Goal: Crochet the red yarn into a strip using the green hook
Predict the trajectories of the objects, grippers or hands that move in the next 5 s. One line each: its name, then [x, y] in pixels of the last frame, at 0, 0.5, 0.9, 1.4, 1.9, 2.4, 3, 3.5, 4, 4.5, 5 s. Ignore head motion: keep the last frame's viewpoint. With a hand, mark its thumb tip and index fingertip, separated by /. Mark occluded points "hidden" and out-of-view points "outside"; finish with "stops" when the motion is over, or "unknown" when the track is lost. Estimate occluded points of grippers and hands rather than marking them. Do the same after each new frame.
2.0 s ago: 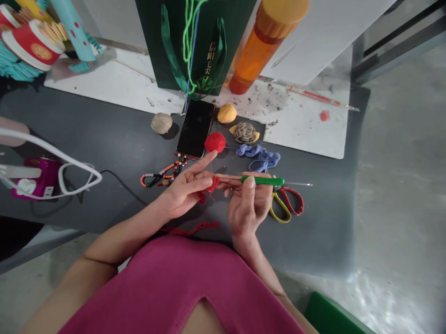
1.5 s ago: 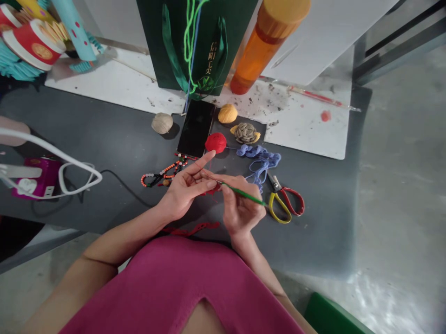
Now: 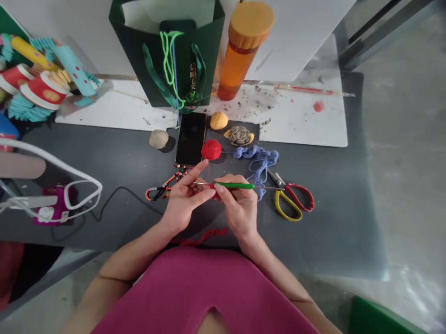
green crochet hook: [233, 186] [235, 183] [244, 164] [240, 166] [237, 168] [237, 169] [237, 170] [237, 169] [237, 169] [243, 174] [241, 177]
red crocheted yarn strip: [215, 193] [215, 190] [218, 171] [217, 174] [212, 174] [215, 174] [214, 174] [215, 175] [215, 175] [219, 176] [215, 176]
left hand: [217, 191]/[211, 163] [216, 186]/[207, 161] [220, 168]/[212, 141] [221, 169]/[207, 137] [218, 170]/[203, 137] [217, 172]/[210, 148] [217, 174]/[208, 143] [217, 175]/[209, 146] [217, 175]/[210, 148] [222, 183]/[206, 137] [216, 175]/[204, 139]
right hand: [213, 185]/[213, 183] [218, 182]/[213, 180] [224, 166]/[221, 162] [227, 166]/[222, 162] [221, 170]/[220, 164] [219, 172]/[221, 165] [218, 172]/[220, 168] [218, 172]/[223, 166] [218, 173]/[222, 167] [224, 171]/[225, 169] [222, 173]/[223, 172]

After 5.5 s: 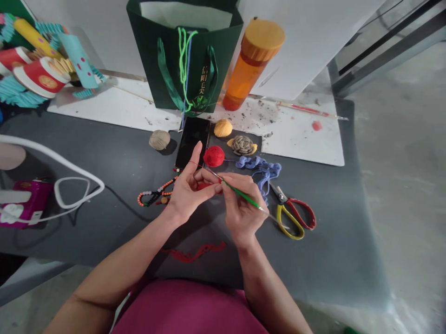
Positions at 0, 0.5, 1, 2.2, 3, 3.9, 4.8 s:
green crochet hook: [242, 195] [256, 177] [262, 191] [240, 202] [254, 183] [255, 175] [246, 191]
red crocheted yarn strip: [206, 186] [218, 188] [217, 185] [215, 190] [218, 191] [213, 193] [223, 183]
left hand: [225, 188]/[200, 141] [221, 186]/[222, 152] [221, 181]/[217, 151] [224, 182]/[219, 154] [225, 186]/[222, 163] [224, 188]/[223, 167] [228, 188]/[222, 158]
right hand: [223, 185]/[222, 182] [241, 176]/[238, 177] [238, 186]/[235, 183] [221, 188]/[218, 185] [238, 179]/[233, 179] [243, 175]/[233, 177] [228, 183]/[230, 180]

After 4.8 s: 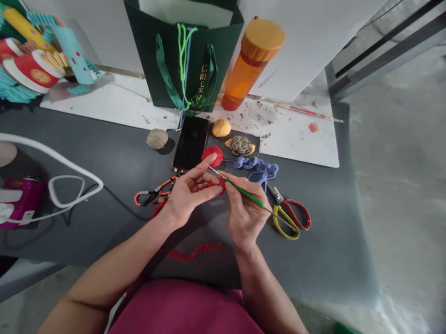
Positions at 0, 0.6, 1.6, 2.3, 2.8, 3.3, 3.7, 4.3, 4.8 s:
green crochet hook: [244, 192] [251, 179] [237, 202] [256, 181] [239, 197] [260, 179] [247, 179] [241, 178] [240, 176]
red crocheted yarn strip: [221, 184] [218, 187] [209, 185] [215, 189] [213, 188] [209, 189] [215, 185] [213, 182] [211, 180]
left hand: [226, 189]/[220, 158] [220, 186]/[220, 159] [220, 183]/[218, 158] [221, 189]/[222, 163] [221, 183]/[218, 162] [219, 189]/[222, 167] [226, 194]/[222, 162] [223, 185]/[217, 159] [220, 181]/[213, 158]
right hand: [225, 184]/[228, 181] [236, 176]/[230, 176] [218, 189]/[214, 186] [241, 179]/[234, 179] [220, 186]/[218, 184] [248, 176]/[241, 180] [233, 177]/[228, 176] [220, 177]/[223, 175] [218, 178]/[223, 173]

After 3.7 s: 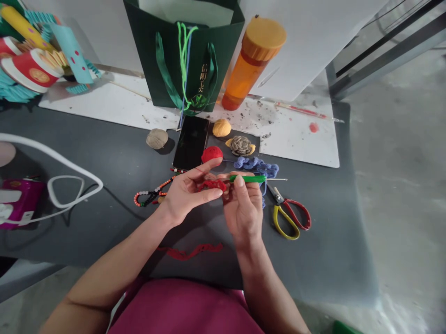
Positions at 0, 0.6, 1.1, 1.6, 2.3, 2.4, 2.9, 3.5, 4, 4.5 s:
green crochet hook: [247, 179] [241, 178] [240, 177] [242, 176] [246, 177] [249, 176] [248, 177] [251, 176] [259, 175] [260, 176]
red crocheted yarn strip: [215, 186] [212, 183] [211, 180] [214, 184] [217, 185] [217, 184] [216, 181] [218, 182] [215, 176] [219, 179]
left hand: [226, 194]/[222, 162] [223, 185]/[217, 159] [220, 181]/[213, 158] [221, 182]/[215, 158] [224, 187]/[218, 157] [225, 189]/[220, 160] [222, 183]/[214, 155] [226, 187]/[217, 157] [219, 177]/[213, 156] [217, 175]/[214, 156]
right hand: [233, 177]/[228, 177] [220, 177]/[223, 175] [218, 179]/[223, 173] [223, 179]/[223, 174] [226, 178]/[226, 175] [232, 175]/[229, 174] [230, 172]/[228, 174] [237, 172]/[230, 173] [242, 167]/[240, 170] [240, 168]/[240, 170]

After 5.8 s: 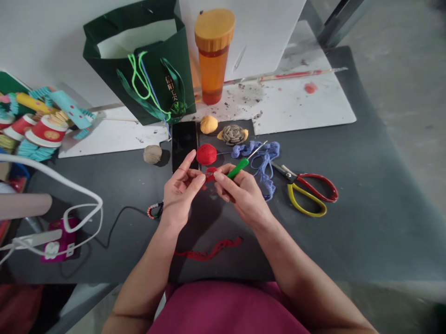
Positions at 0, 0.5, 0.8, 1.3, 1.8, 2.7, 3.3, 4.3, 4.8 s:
green crochet hook: [237, 169] [236, 170] [235, 171] [234, 172] [233, 174] [232, 175] [233, 175] [233, 173] [229, 181]
red crocheted yarn strip: [209, 176] [206, 181] [200, 187] [190, 196] [172, 213] [171, 216] [170, 216] [166, 221] [161, 248]
left hand: [206, 173]/[197, 152] [206, 171]/[197, 154] [189, 165]/[183, 150] [157, 155]/[153, 145] [110, 156]/[106, 157] [192, 175]/[189, 153] [171, 163]/[172, 159] [167, 183]/[174, 177] [150, 194]/[149, 194]
right hand: [214, 169]/[216, 181] [210, 174]/[215, 182] [208, 175]/[214, 183] [207, 176]/[214, 185] [207, 180]/[214, 187] [205, 183]/[213, 190] [206, 181]/[213, 189] [206, 182]/[214, 186] [204, 196]/[211, 191]

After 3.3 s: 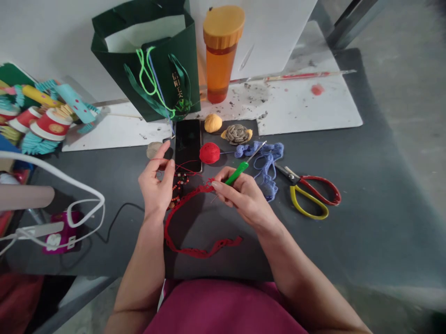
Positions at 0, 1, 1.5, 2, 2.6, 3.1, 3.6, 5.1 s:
green crochet hook: [236, 173] [236, 172] [232, 179] [218, 194] [217, 193] [216, 189] [223, 183] [251, 190]
red crocheted yarn strip: [172, 212] [168, 217] [162, 244] [157, 248] [157, 244] [183, 209] [194, 203] [198, 191]
left hand: [174, 160]/[174, 156] [170, 180]/[177, 174] [152, 190]/[151, 190] [202, 202]/[197, 200] [188, 185]/[186, 198] [160, 171]/[176, 169] [138, 207]/[190, 223] [200, 186]/[197, 165]
right hand: [210, 179]/[215, 187] [209, 179]/[216, 185] [207, 193]/[214, 189] [193, 215]/[204, 199] [193, 213]/[203, 203] [192, 205]/[201, 203] [199, 197]/[208, 198] [235, 183]/[223, 189]

